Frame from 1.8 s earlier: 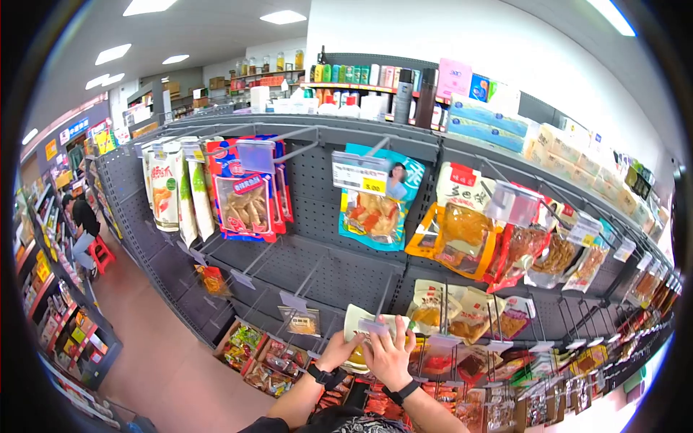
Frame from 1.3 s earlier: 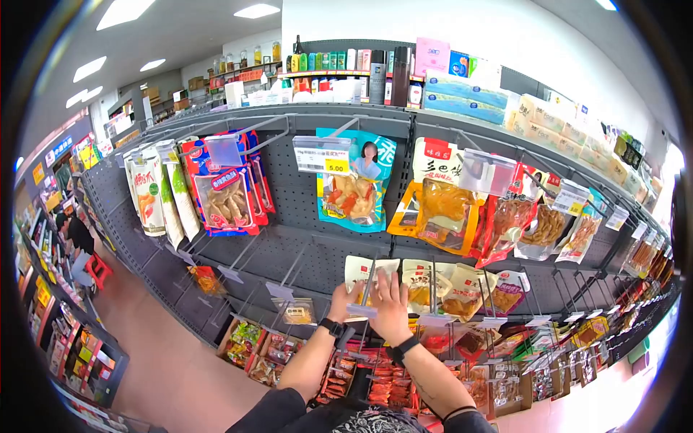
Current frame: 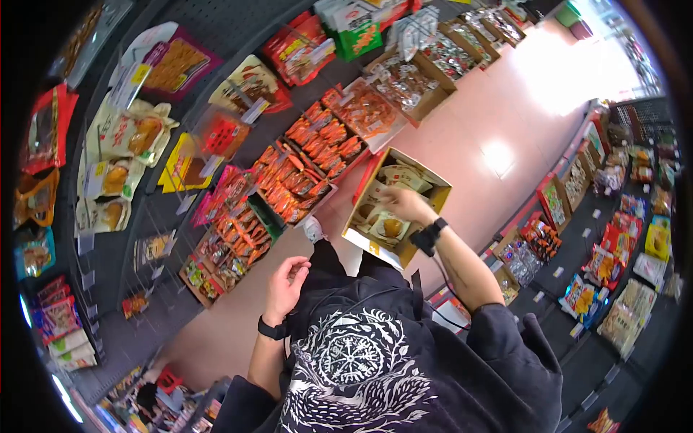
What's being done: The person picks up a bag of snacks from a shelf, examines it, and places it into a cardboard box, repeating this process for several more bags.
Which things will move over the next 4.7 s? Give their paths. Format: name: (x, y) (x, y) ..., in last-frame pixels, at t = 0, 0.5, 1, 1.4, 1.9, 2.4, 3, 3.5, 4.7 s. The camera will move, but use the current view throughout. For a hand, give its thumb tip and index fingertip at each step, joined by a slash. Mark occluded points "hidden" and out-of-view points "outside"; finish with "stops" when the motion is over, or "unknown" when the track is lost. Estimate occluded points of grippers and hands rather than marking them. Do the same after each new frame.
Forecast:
cream chicken snack pouch: hidden hidden (342, 227) (159, 294) (120, 259) (110, 243) (108, 247) (115, 242) (98, 218)
left hand: (307, 269)/(306, 260) (301, 280)/(300, 273) (280, 272)/(276, 255) (164, 293)/(160, 283) (110, 282)/(113, 271) (100, 278)/(103, 263) (99, 280)/(104, 263) (102, 277)/(108, 258) (161, 281)/(163, 271)
right hand: (387, 207)/(382, 195) (403, 204)/(403, 193) (338, 239)/(336, 239) (138, 310)/(124, 313) (130, 286)/(107, 275) (118, 269)/(102, 256) (112, 271)/(95, 266) (117, 265)/(100, 252) (168, 257)/(168, 254)

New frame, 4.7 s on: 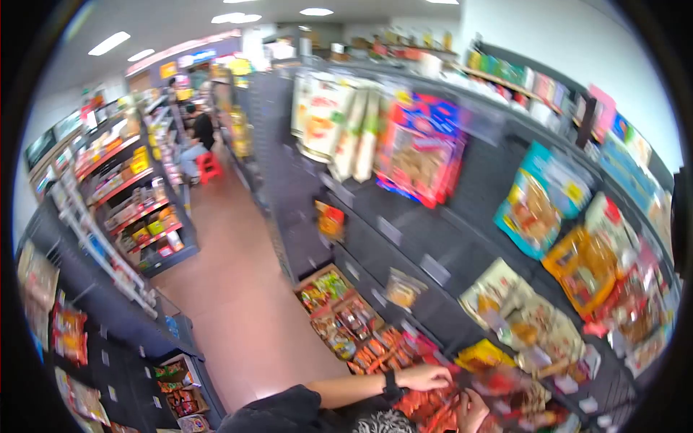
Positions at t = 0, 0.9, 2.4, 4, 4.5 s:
left hand: (447, 384)/(449, 380) outside outside outside outside
right hand: (468, 395)/(467, 392) outside outside unknown

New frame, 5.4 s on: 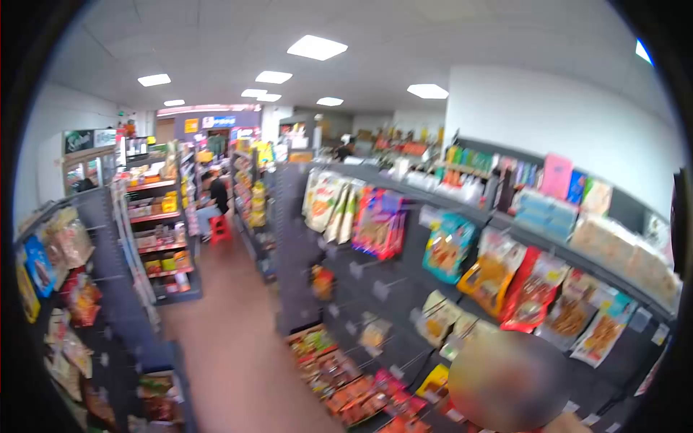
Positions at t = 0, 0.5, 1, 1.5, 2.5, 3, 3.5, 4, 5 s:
cream chicken snack pouch: outside outside outside outside (406, 414) (407, 371) (419, 374) (392, 384) (414, 336)
left hand: outside outside outside outside (398, 423)/(400, 420) (396, 369)/(404, 363) (414, 368)/(420, 369) (388, 367)/(390, 372) (414, 319)/(417, 322)

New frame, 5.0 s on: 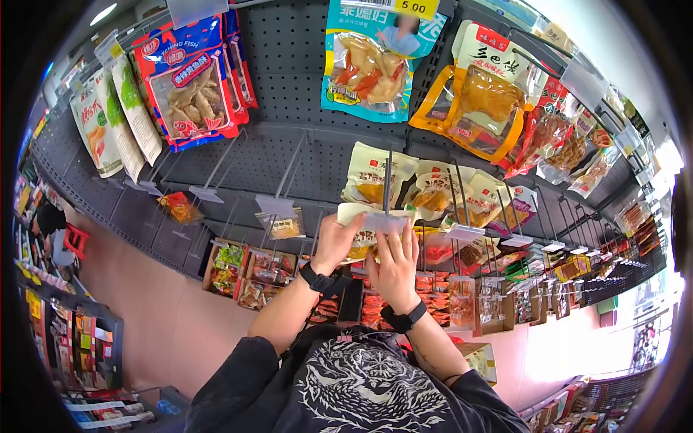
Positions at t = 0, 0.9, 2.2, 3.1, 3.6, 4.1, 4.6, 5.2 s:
cream chicken snack pouch: (368, 231) (375, 187) stops
white chicken leg snack pouch: hidden hidden hidden (469, 368) (350, 404) (254, 408) (268, 352) (272, 277)
left hand: (363, 216)/(366, 214) (350, 210)/(346, 197) (577, 394)/(575, 390) (460, 392)/(456, 391) (346, 406)/(347, 390) (235, 406)/(251, 395) (260, 362)/(268, 353) (259, 296)/(272, 285)
right hand: (373, 255)/(380, 230) (387, 231)/(392, 206) (436, 395)/(437, 386) (474, 372)/(477, 368) (372, 406)/(369, 392) (281, 426)/(274, 406) (264, 387)/(253, 356) (257, 310)/(258, 274)

